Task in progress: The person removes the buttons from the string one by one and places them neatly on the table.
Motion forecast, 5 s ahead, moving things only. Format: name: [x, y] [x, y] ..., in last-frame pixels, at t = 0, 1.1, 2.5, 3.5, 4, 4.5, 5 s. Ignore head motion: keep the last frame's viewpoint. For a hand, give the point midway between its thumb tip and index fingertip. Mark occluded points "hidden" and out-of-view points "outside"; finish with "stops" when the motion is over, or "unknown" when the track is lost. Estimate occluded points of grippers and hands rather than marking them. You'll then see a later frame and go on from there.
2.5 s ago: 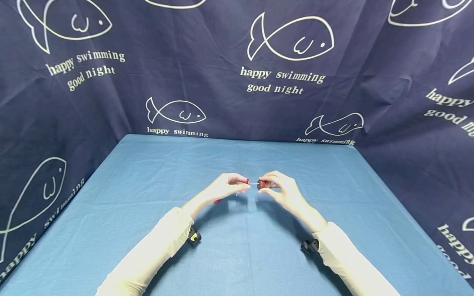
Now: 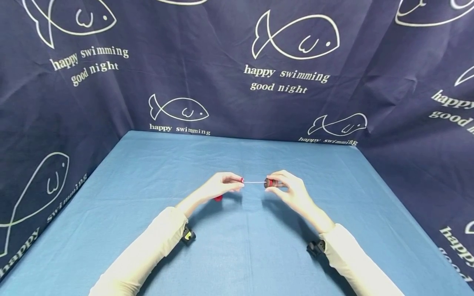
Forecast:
red button: [242, 180] [239, 180] [235, 181] [229, 183] [225, 185] [220, 187] [212, 190]
left hand: [247, 184] [243, 183] [240, 184] [234, 186] [229, 188] [224, 190] [216, 192]

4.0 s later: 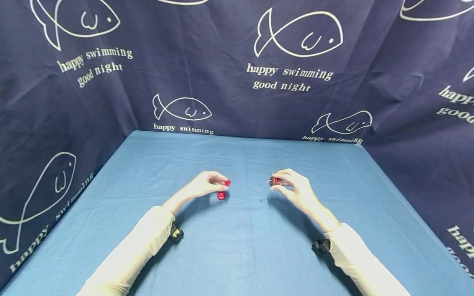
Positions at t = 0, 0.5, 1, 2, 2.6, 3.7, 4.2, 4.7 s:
red button: [227, 183] [223, 186] [215, 188] [211, 196] stops
left hand: [232, 186] [227, 189] [219, 191] [215, 198] [215, 196] [224, 182] [231, 182] [239, 183]

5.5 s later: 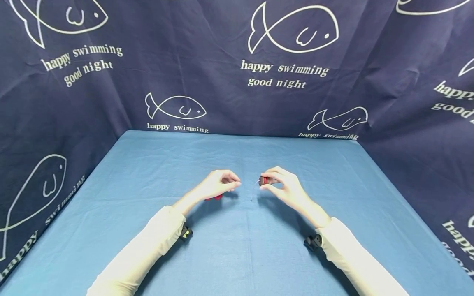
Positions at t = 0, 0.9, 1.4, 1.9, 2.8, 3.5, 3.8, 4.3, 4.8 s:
brown button: [261, 181] [256, 181] [254, 180] [252, 181] [252, 180] [250, 179] [249, 179] [247, 182] [245, 182]
left hand: [244, 184] [256, 185] [257, 184] [258, 184] [257, 185] [255, 183] [255, 183] [252, 185] [251, 185]
right hand: [266, 183] [262, 183] [258, 183] [256, 184] [258, 186] stops

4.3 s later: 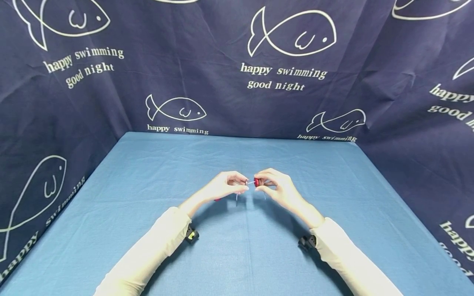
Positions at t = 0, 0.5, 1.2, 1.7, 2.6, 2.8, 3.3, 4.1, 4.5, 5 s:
brown button: [247, 183] [245, 183] [244, 183] [243, 183] [240, 182] [239, 182] [237, 181] [234, 181] stops
left hand: [251, 186] [250, 186] [249, 184] [248, 185] [245, 184] [244, 184] [242, 183] [238, 182] stops

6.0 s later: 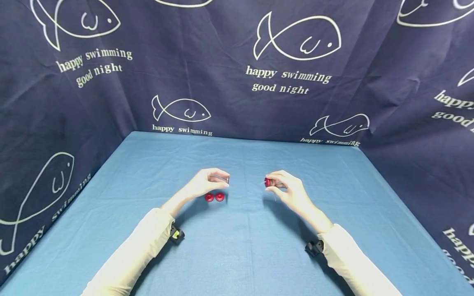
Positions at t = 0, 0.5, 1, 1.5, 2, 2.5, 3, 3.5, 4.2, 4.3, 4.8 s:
brown button: [228, 180] [221, 180] [211, 179] [205, 181] [204, 186] [201, 190] [201, 194] stops
left hand: [232, 181] [225, 181] [216, 180] [210, 182] [208, 189] [206, 193] [205, 197] [205, 198] [206, 192] [207, 192] [215, 189]

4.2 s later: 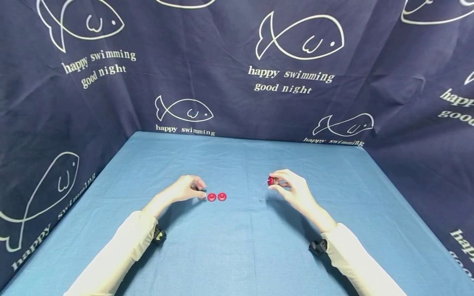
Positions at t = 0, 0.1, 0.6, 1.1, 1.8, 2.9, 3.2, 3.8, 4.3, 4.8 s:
white string with stacked buttons: [273, 181] [272, 181] [271, 181] [270, 181] [268, 181] [262, 185] stops
left hand: [209, 192] [209, 191] [217, 188] [225, 186] [237, 185] [250, 183] [254, 184] [261, 186] stops
right hand: [275, 183] [275, 183] [274, 184] [272, 183] [271, 184] [265, 187] stops

